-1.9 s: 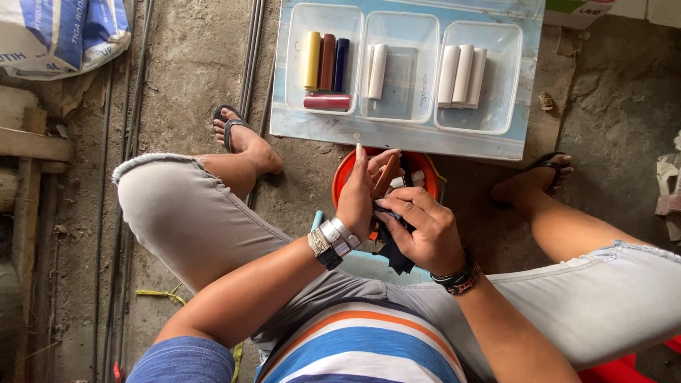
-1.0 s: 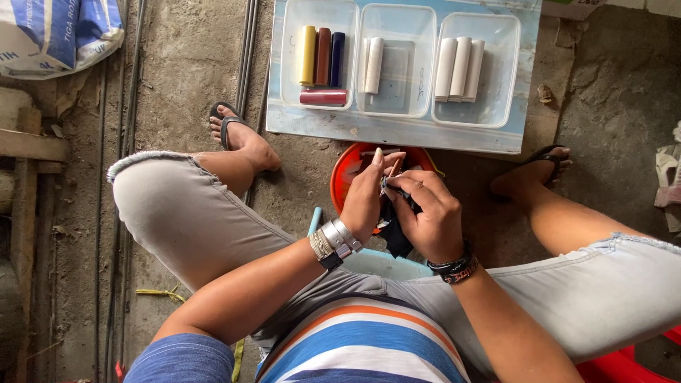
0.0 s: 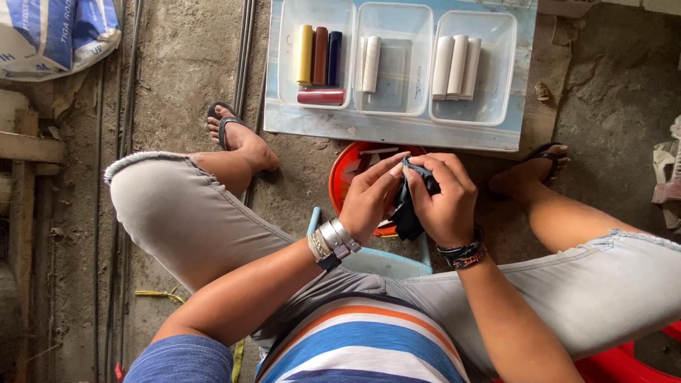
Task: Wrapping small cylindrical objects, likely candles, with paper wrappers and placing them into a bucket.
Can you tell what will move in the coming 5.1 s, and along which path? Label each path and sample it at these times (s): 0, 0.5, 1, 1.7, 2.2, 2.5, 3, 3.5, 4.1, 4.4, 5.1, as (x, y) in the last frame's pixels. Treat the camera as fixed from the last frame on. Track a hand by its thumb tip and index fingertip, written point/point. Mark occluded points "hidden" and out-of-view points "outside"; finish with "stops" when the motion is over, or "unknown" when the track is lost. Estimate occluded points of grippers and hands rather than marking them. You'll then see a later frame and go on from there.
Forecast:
brown curved piece: (395, 187) (388, 173) (388, 175) (389, 192) (389, 189) (386, 183) (387, 172) (389, 180) (391, 178) (391, 182) (393, 189)
dark cloth: (411, 204) (391, 226) (389, 230) (408, 210) (409, 205) (404, 212) (392, 230) (403, 216) (403, 225) (399, 238) (413, 208)
left hand: (399, 168)/(409, 152) (373, 148)/(402, 149) (357, 147)/(404, 153) (391, 161)/(412, 160) (386, 154)/(409, 154) (379, 154)/(404, 154) (360, 144)/(402, 146) (369, 151)/(404, 152) (385, 156)/(409, 154) (383, 156)/(410, 155) (391, 164)/(416, 162)
right hand: (408, 166)/(412, 161) (380, 197)/(382, 186) (374, 207)/(375, 195) (401, 173)/(404, 164) (410, 167)/(412, 161) (397, 176)/(399, 168) (376, 205)/(376, 195) (397, 181)/(396, 174) (390, 190)/(387, 183) (380, 210)/(378, 205) (413, 170)/(411, 164)

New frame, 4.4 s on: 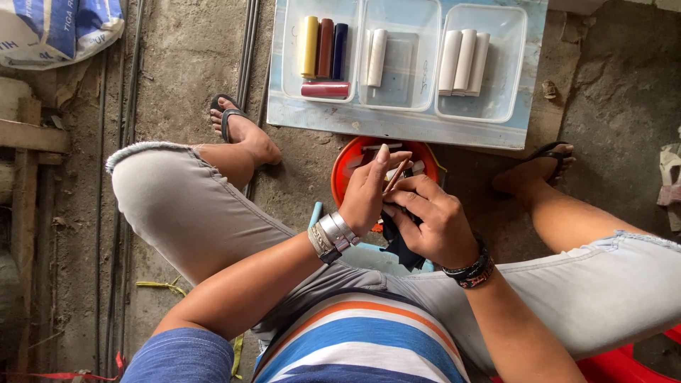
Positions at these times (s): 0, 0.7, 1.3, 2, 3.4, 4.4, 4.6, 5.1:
dark cloth: (401, 234) (417, 204) (392, 232) (411, 205) (415, 201) (397, 226) (405, 216) (399, 223)
left hand: (387, 151)/(414, 151) (395, 159)/(420, 158) (377, 143)/(410, 151) (401, 158)/(417, 151) (404, 166)/(414, 150) (393, 157)/(403, 139) (391, 155)/(405, 143) (384, 146)/(407, 145)
right hand: (383, 206)/(381, 200) (417, 165)/(415, 159) (379, 201)/(377, 194) (409, 169)/(410, 163) (414, 164)/(415, 157) (385, 195)/(385, 186) (397, 178)/(399, 171) (386, 190)/(390, 178)

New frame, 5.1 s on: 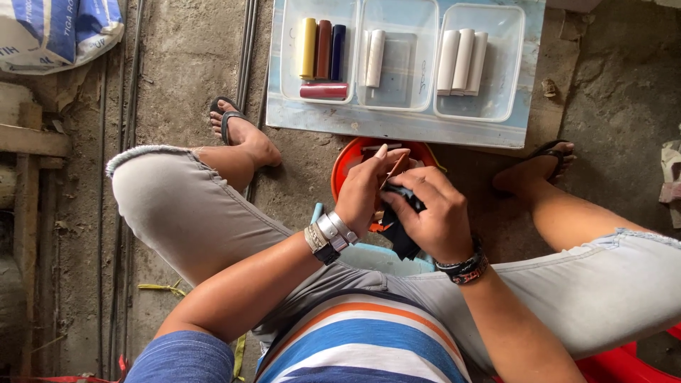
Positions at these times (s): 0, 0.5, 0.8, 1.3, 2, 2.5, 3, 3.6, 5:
brown curved piece: (393, 171) (393, 174) (391, 175) (390, 188) (392, 169) (394, 175) (393, 183) (390, 170) (379, 167)
dark cloth: (399, 224) (405, 217) (391, 238) (409, 212) (395, 233) (406, 216) (414, 203) (387, 232) (384, 230)
left hand: (383, 147)/(405, 146) (383, 147)/(408, 147) (376, 143)/(406, 148) (397, 166)/(410, 154) (392, 161)/(402, 138) (398, 162)/(412, 139) (399, 167)/(413, 144) (393, 163)/(404, 139) (379, 145)/(387, 133)
right hand: (385, 191)/(389, 180) (394, 182)/(398, 174) (374, 210)/(374, 201) (407, 173)/(406, 166) (384, 201)/(381, 194) (401, 182)/(399, 176) (420, 163)/(420, 157) (376, 203)/(375, 196) (374, 200)/(374, 194)

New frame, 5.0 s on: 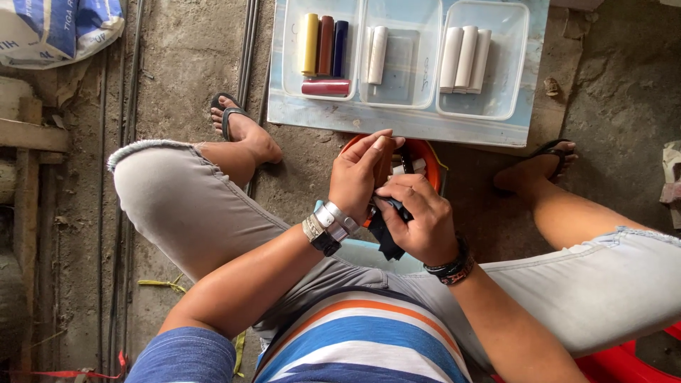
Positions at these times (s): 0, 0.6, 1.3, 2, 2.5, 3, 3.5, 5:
brown curved piece: (383, 164) (387, 178) (381, 152) hidden hidden (386, 159) (384, 152) (391, 154)
dark cloth: (387, 228) (409, 187) (378, 219) (391, 198) (404, 188) (395, 194) (384, 221) (392, 206)
left hand: (383, 142)/(391, 130) (399, 141)/(406, 131) (383, 131)/(388, 121) (389, 134)/(407, 135) (405, 142)/(410, 134) (389, 133)/(393, 124) (384, 129)/(388, 120) (392, 134)/(396, 124)
right hand: (378, 197)/(377, 191) (405, 147)/(405, 144) (366, 192)/(366, 184) (392, 158)/(391, 151) (409, 140)/(410, 137) (398, 151)/(400, 146) (378, 184)/(381, 179) (383, 171)/(387, 164)

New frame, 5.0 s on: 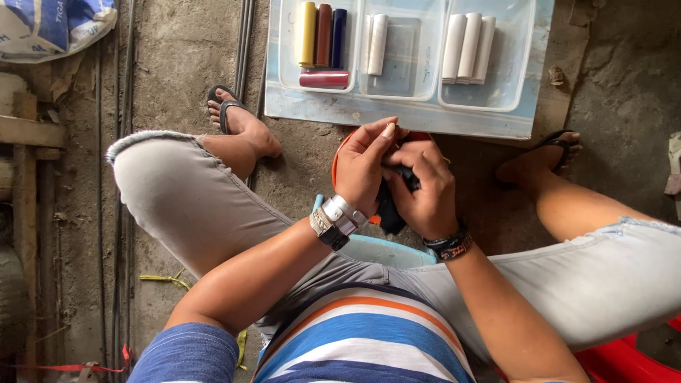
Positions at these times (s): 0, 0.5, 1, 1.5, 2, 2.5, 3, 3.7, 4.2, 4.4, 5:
brown curved piece: (392, 149) (390, 155) (388, 154) (364, 132) (331, 38) (334, 44) (331, 49) hidden hidden hidden hidden
dark cloth: (393, 202) (399, 208) (387, 199) (383, 189) stops
left hand: (392, 128)/(396, 117) (394, 123)/(391, 109) (396, 122)/(395, 111) (379, 86)/(374, 74) (329, 3)/outside (336, 18)/(335, 13) (325, 14)/(325, 17) (325, 11)/(323, 19) (320, 7)/(324, 18) stops
right hand: (383, 166)/(387, 159) (389, 191)/(389, 182) (395, 167)/(393, 164) (370, 146)/(371, 128) (318, 68)/(331, 39) (311, 58)/(321, 36) (313, 59)/(318, 51) (326, 64)/(326, 59) (331, 61)/(327, 62) (328, 63)/(326, 66) (323, 64)/(325, 70)

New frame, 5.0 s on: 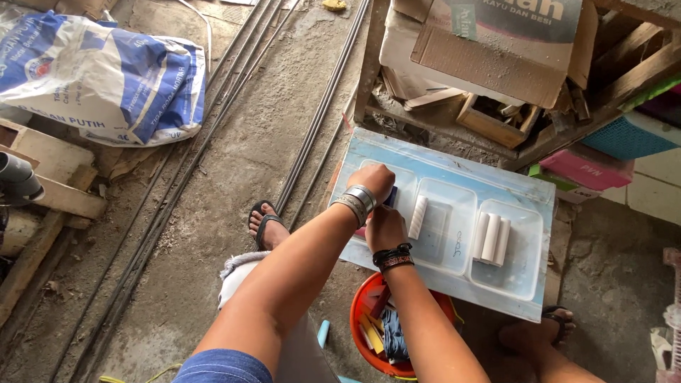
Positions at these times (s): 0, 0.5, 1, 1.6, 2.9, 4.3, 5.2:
maroon curved piece: (381, 301) (381, 301) (381, 301) (381, 301) hidden (408, 302) (411, 298)
left hand: (380, 184)/(381, 191) (379, 184)/(382, 191) (379, 183)/(382, 190) (388, 184)/(388, 187) (380, 300)/(381, 288) (386, 303)/(378, 302) (380, 300)/(373, 295)
right hand: (371, 217)/(372, 222) (374, 216)/(372, 222) (372, 217)/(371, 222) (374, 218)/(389, 221) (422, 295)/(418, 294) (413, 311)/(414, 304) (415, 300)/(420, 311)

